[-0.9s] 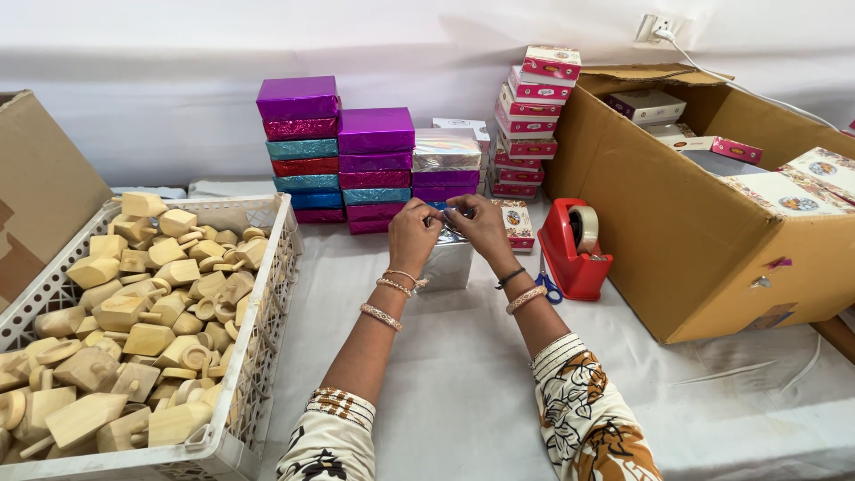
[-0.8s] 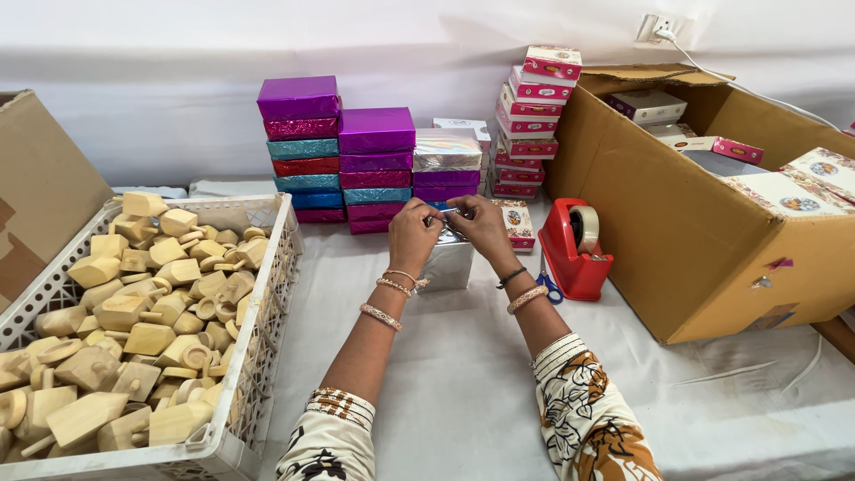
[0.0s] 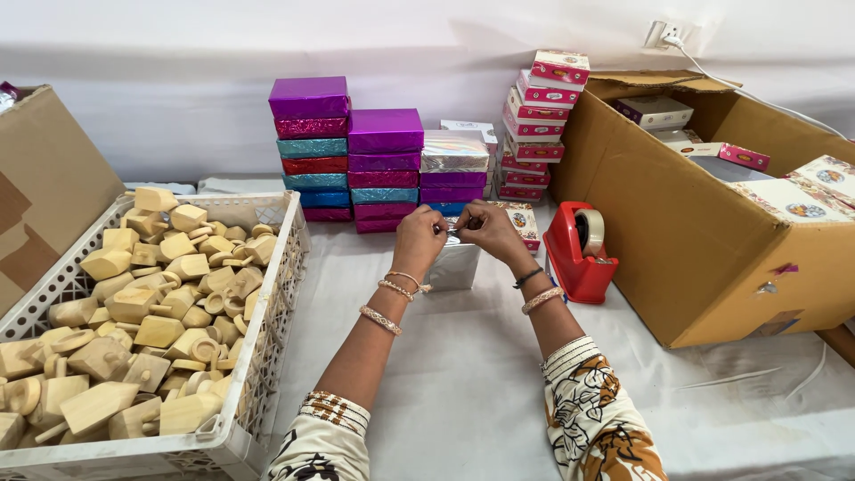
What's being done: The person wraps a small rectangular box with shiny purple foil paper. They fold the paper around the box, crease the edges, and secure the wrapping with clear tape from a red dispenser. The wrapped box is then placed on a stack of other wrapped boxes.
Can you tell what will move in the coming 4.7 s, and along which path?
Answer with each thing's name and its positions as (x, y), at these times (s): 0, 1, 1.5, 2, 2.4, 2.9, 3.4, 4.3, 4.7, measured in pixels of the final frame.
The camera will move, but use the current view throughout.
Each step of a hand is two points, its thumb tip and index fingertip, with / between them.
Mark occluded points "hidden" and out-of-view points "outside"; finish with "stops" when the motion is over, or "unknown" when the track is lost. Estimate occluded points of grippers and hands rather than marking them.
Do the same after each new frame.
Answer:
piece of clear tape: hidden hidden hidden hidden hidden (605, 257) (610, 255) (575, 294) (480, 231)
left hand: (443, 229)/(443, 228) (435, 236)/(448, 216) (440, 253)/(456, 230) (440, 257)/(460, 234) (440, 257)/(459, 237) (451, 258)/(458, 237) stops
right hand: (459, 233)/(460, 228) (467, 243)/(456, 234) (479, 231)/(483, 213) (618, 251)/(625, 254) (622, 256)/(628, 261) (613, 252)/(612, 262) (620, 254)/(619, 256) (586, 293)/(585, 289) (486, 233)/(490, 236)

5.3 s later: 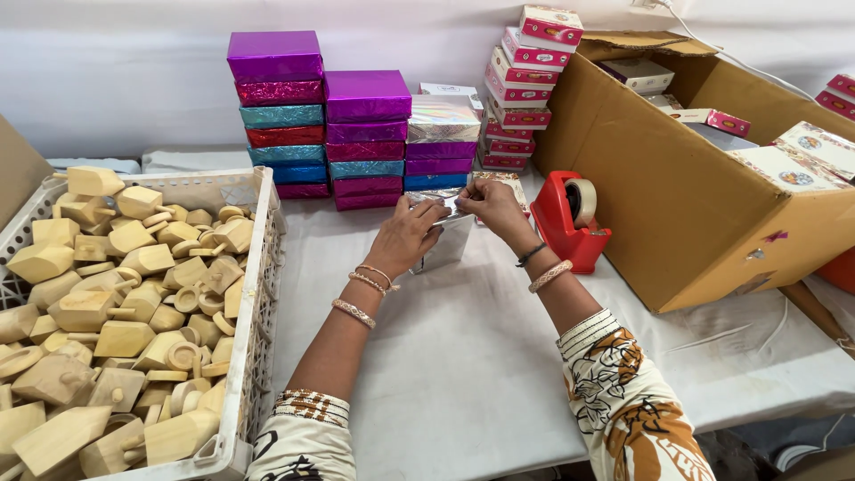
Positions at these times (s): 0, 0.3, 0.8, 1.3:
right hand: (457, 199)/(463, 201) (456, 206)/(465, 184) (463, 197)/(468, 197) (510, 185)/(507, 177)

